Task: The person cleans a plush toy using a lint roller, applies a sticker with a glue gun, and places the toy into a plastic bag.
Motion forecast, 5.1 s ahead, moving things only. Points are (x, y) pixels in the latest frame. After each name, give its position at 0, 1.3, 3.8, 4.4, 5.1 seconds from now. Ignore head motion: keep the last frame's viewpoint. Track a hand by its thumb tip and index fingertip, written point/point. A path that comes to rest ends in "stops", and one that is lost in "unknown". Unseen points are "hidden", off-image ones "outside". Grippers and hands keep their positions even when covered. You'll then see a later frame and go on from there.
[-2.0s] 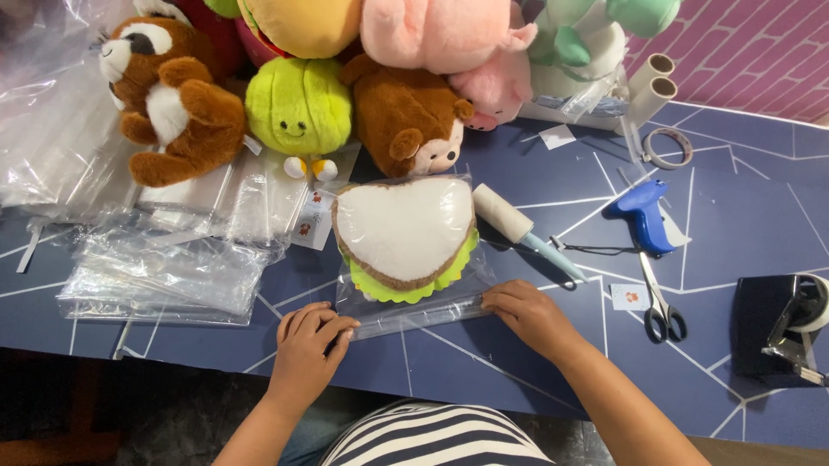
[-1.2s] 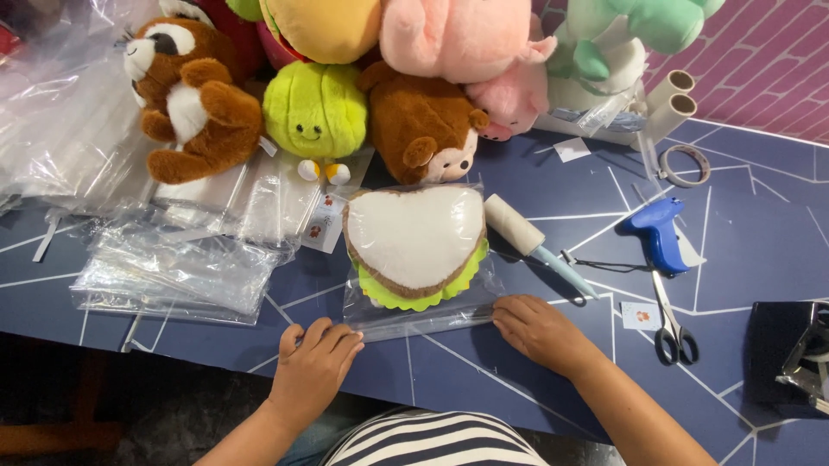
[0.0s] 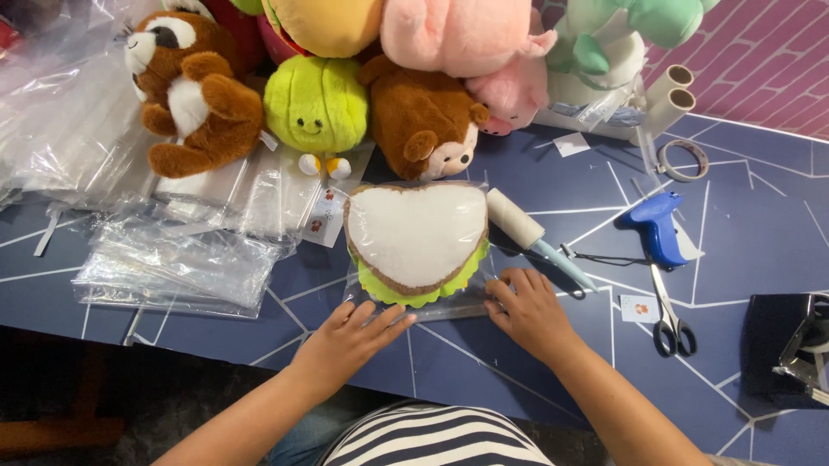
left hand: (366, 330)/(410, 318) (412, 322)/(433, 323) (407, 304)/(432, 300) stops
right hand: (491, 301)/(494, 291) (449, 311)/(449, 306) (815, 400)/(791, 411) (825, 377)/(803, 398) (426, 309)/(457, 303)

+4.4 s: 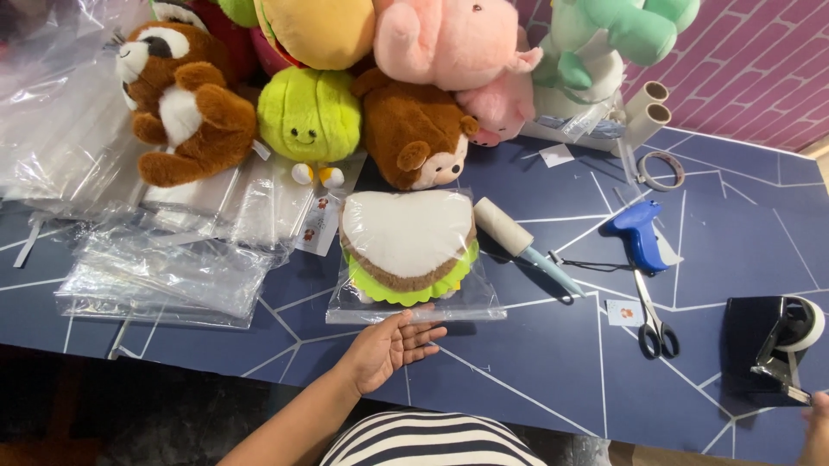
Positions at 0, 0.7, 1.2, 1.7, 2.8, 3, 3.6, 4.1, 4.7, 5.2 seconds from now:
sandwich-shaped plush toy in clear plastic bag: (409, 250) (405, 250) (409, 252) (409, 250) (411, 277) (411, 281) (452, 271) (541, 264) outside (753, 93)
left hand: (407, 312)/(432, 307) (407, 309)/(434, 310) (408, 309)/(426, 321) (408, 309)/(432, 309) (381, 317)/(327, 242) (385, 302)/(354, 252) (419, 317)/(381, 238) (488, 303)/(477, 264) (495, 282)/(483, 220) (494, 269)/(487, 220)
right hand: (804, 376)/(784, 397) (424, 317)/(454, 310) (418, 316)/(450, 294) (434, 296)/(471, 289) (436, 238)/(431, 232) (452, 227)/(460, 190) (478, 334)/(516, 266) (551, 333)/(617, 273) outside (751, 137)/(783, 132)

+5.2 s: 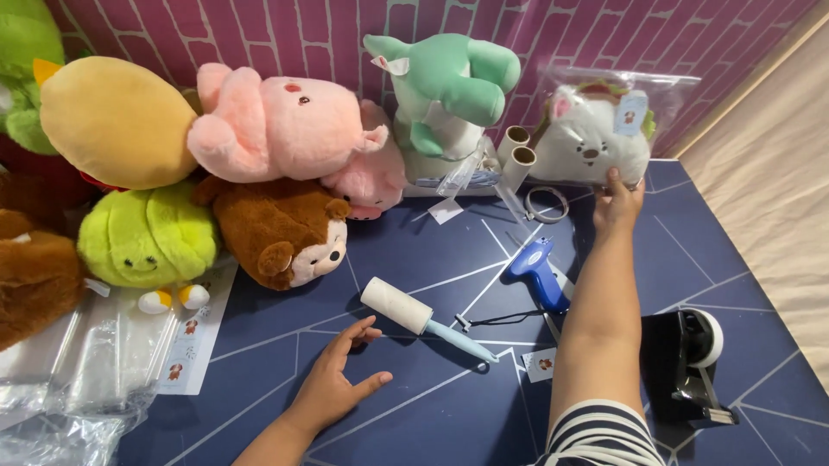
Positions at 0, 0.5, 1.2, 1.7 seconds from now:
sandwich-shaped plush toy in clear plastic bag: (598, 132) (574, 133) (563, 165) (563, 165)
left hand: (388, 376)/(373, 319) (382, 379)/(369, 325) (321, 331)/(313, 316) (100, 335)/(72, 319)
right hand: (609, 170)/(635, 160) (596, 171)/(618, 156) (333, 409)/(331, 404) (301, 380)/(301, 376)

